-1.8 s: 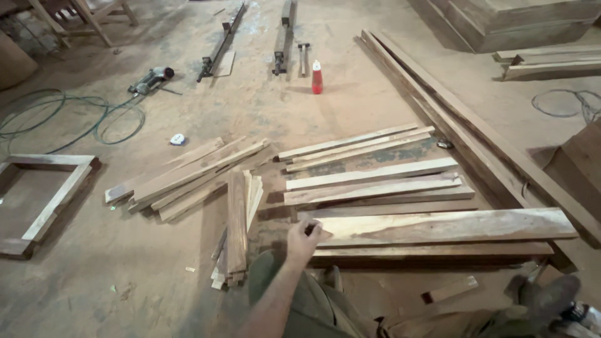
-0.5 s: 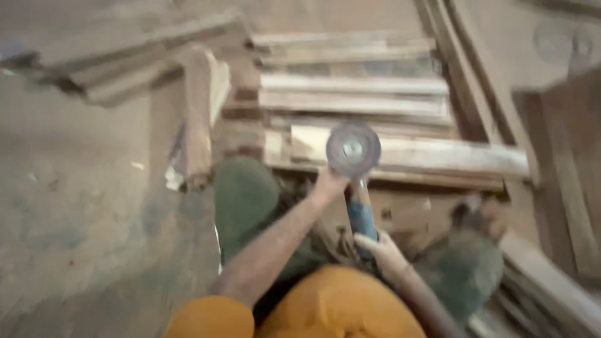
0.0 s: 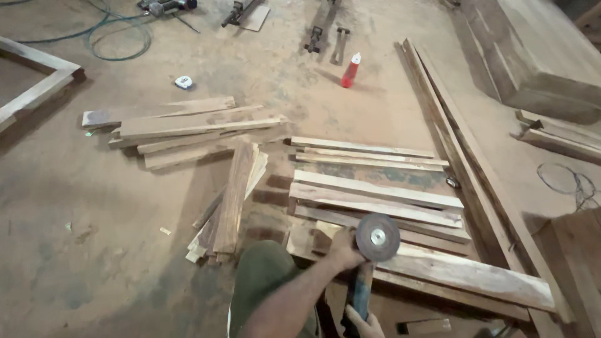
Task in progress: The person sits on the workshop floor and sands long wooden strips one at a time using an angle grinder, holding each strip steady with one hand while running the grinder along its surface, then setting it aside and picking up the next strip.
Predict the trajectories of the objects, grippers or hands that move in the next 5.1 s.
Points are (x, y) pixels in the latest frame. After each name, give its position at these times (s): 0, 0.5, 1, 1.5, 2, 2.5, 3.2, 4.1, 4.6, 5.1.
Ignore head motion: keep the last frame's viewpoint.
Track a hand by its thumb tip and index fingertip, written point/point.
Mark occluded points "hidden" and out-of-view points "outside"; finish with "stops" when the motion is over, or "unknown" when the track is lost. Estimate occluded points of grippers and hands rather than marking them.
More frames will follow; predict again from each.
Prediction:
angle grinder with sanding disc: (368, 266) (371, 259) (369, 265) (372, 263) (372, 269) (380, 306) (386, 329) outside outside (394, 332)
small round metal lock nut: (377, 237) (381, 240) (384, 243) (387, 246) (387, 255) (402, 289) (408, 311) hidden hidden hidden
left hand: (376, 257)/(364, 237) (379, 251)/(369, 234) (378, 256)/(375, 234) (375, 254)/(371, 239) (377, 260)/(371, 247) (393, 297)/(393, 279) (392, 284)/(394, 272) (451, 318)/(446, 314) (442, 332)/(441, 323) outside/(425, 315)
right hand: (344, 295)/(342, 302) (411, 221)/(411, 233) (370, 233)/(381, 229) (415, 229)/(402, 237) (407, 233)/(397, 244) (422, 268)/(415, 279) (433, 289)/(424, 304) (454, 317)/(448, 332) (437, 328)/(453, 337) (426, 296)/(439, 304)

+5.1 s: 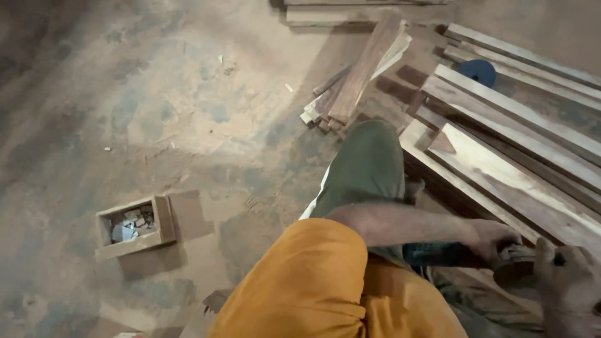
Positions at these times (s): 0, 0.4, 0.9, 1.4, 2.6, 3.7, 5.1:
angle grinder with sanding disc: (484, 256) (482, 238) (476, 234) (465, 231) (465, 222) (469, 222) (461, 221)
left hand: (516, 275)/(538, 257) (496, 246)/(510, 211) (497, 239)/(513, 206) (485, 236)/(504, 199) (482, 217)/(487, 197) (483, 215)/(494, 197) (482, 216)/(488, 196)
right hand: (546, 245)/(558, 259) (597, 254)/(577, 247) (540, 219)/(549, 229) (514, 221)/(524, 221) (501, 211)/(518, 217) (493, 210)/(513, 203) (489, 216)/(506, 203)

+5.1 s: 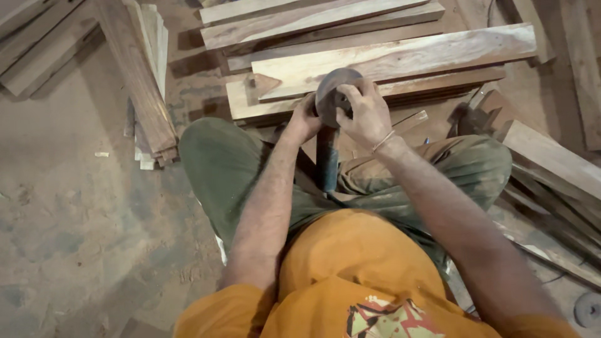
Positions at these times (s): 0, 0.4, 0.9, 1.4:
small round metal lock nut: (344, 99) (344, 97) (365, 102) (360, 141)
right hand: (340, 109)/(340, 89) (337, 107)/(349, 85) (365, 105)/(363, 87) (364, 105)/(382, 92)

